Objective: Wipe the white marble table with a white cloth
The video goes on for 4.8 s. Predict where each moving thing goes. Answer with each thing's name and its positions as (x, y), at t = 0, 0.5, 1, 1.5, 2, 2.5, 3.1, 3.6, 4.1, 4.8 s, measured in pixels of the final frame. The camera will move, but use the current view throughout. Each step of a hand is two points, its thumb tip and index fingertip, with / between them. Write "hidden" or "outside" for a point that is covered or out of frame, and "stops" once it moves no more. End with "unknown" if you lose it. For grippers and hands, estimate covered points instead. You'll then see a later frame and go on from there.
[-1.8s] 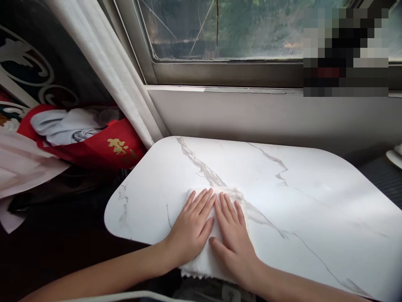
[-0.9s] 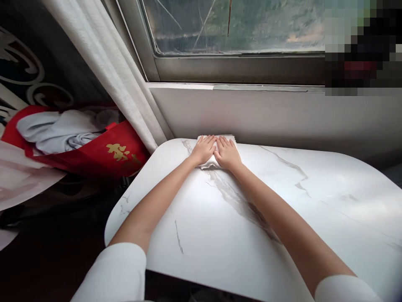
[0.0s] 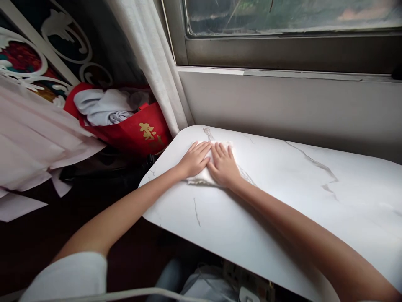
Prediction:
folded white cloth: (209, 165) (206, 134) (169, 180) (179, 162) (214, 134) (214, 160) (225, 196) (248, 142) (258, 174) (284, 193)
left hand: (208, 156)/(212, 145) (204, 129)/(208, 122) (167, 171)/(177, 157) (178, 154)/(184, 144) (213, 127)/(217, 122) (211, 153)/(215, 143) (223, 184)/(228, 167) (248, 134)/(250, 127) (258, 166)/(259, 153) (287, 182)/(287, 166)
right hand: (209, 160)/(212, 145) (205, 130)/(210, 121) (164, 179)/(172, 159) (178, 158)/(182, 144) (214, 129)/(217, 121) (214, 160)/(215, 145) (226, 188)/(224, 168) (254, 137)/(250, 128) (262, 171)/(260, 154) (290, 186)/(286, 167)

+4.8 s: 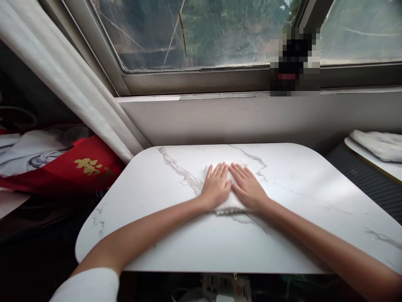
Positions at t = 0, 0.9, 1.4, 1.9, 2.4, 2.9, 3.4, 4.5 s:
folded white cloth: (231, 190) (240, 173) (274, 261) (267, 170) (268, 154) (306, 214) (319, 226) (336, 185)
left hand: (229, 179)/(229, 166) (240, 165)/(240, 155) (280, 259)/(278, 223) (266, 164)/(263, 152) (268, 150)/(265, 141) (311, 210)/(300, 187) (328, 223)/(315, 196) (342, 182)/(330, 165)
right hand: (232, 182)/(228, 167) (242, 170)/(241, 157) (279, 264)/(274, 229) (269, 164)/(263, 153) (272, 151)/(267, 142) (310, 210)/(300, 187) (325, 217)/(308, 192) (346, 181)/(329, 165)

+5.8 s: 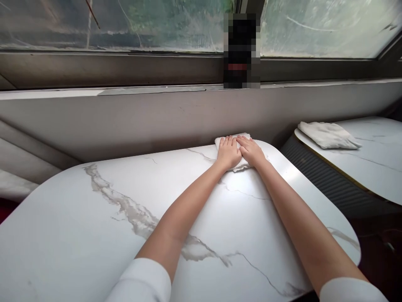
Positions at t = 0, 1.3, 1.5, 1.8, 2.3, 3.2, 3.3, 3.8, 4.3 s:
folded white cloth: (237, 153) (224, 225) (211, 180) (203, 155) (202, 167) (169, 228) (167, 199) (165, 164) (153, 218)
left hand: (238, 148)/(235, 138) (222, 213)/(223, 190) (210, 170)/(208, 158) (201, 144)/(202, 141) (200, 159)/(201, 150) (161, 213)/(169, 190) (159, 189)/(165, 173) (160, 154)/(163, 145) (148, 204)/(154, 184)
right hand: (242, 146)/(236, 139) (226, 219)/(218, 192) (214, 174)/(209, 161) (205, 152)/(203, 142) (204, 164)/(202, 152) (169, 221)/(169, 194) (166, 193)/(166, 176) (163, 156)/(163, 146) (151, 210)/(155, 185)

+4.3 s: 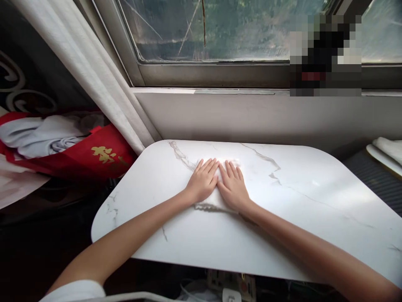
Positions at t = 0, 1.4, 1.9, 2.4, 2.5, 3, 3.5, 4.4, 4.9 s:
folded white cloth: (217, 185) (186, 154) (146, 222) (142, 186) (151, 170) (167, 149) (145, 181) (169, 171) (186, 148)
left hand: (216, 175)/(220, 163) (185, 148)/(189, 141) (143, 209)/(155, 189) (140, 176)/(149, 165) (150, 162)/(156, 154) (166, 143)/(171, 137) (145, 172)/(153, 161) (166, 164)/(172, 154) (185, 142)/(189, 136)
right hand: (219, 179)/(220, 163) (186, 150)/(189, 140) (135, 232)/(148, 195) (141, 177)/(149, 164) (151, 162)/(156, 152) (166, 144)/(172, 136) (145, 173)/(153, 159) (168, 163)/(172, 153) (188, 142)/(190, 135)

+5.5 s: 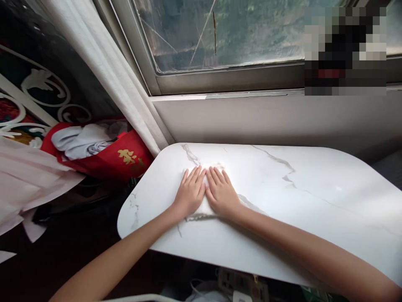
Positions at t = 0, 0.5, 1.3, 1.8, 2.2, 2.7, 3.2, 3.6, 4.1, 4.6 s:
folded white cloth: (206, 193) (232, 226) (239, 155) (267, 231) (273, 213) (267, 155) (280, 177) (332, 265) (295, 170) (296, 158)
left hand: (202, 184)/(206, 170) (230, 216)/(235, 193) (238, 150)/(238, 142) (269, 219)/(268, 196) (274, 204)/(273, 184) (269, 148)/(268, 141) (283, 170)/(281, 159) (342, 266)/(335, 229) (298, 160)/(294, 151) (298, 151)/(294, 142)
right hand: (207, 187)/(206, 171) (233, 220)/(228, 194) (243, 150)/(240, 142) (269, 225)/(265, 198) (279, 203)/(270, 182) (273, 148)/(268, 140) (286, 172)/(281, 159) (338, 264)/(342, 232) (301, 163)/(296, 153) (303, 153)/(297, 144)

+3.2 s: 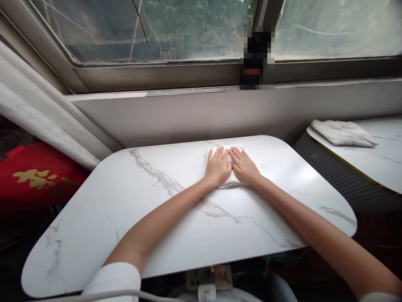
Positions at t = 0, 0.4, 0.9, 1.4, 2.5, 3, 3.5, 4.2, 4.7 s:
folded white cloth: (229, 168) (257, 235) (240, 159) (241, 148) (294, 177) (274, 148) (305, 189) (270, 171) (250, 145)
left hand: (229, 161)/(228, 151) (264, 233)/(261, 204) (240, 150)/(239, 142) (241, 141)/(239, 134) (297, 170)/(289, 156) (275, 142)/(269, 134) (310, 184)/(301, 167) (272, 165)/(269, 154) (250, 140)/(248, 133)
right hand: (232, 162)/(228, 151) (263, 232)/(260, 205) (243, 152)/(240, 144) (245, 143)/(241, 135) (300, 169)/(289, 156) (278, 143)/(270, 136) (314, 185)/(303, 169) (275, 166)/(269, 155) (254, 140)/(250, 134)

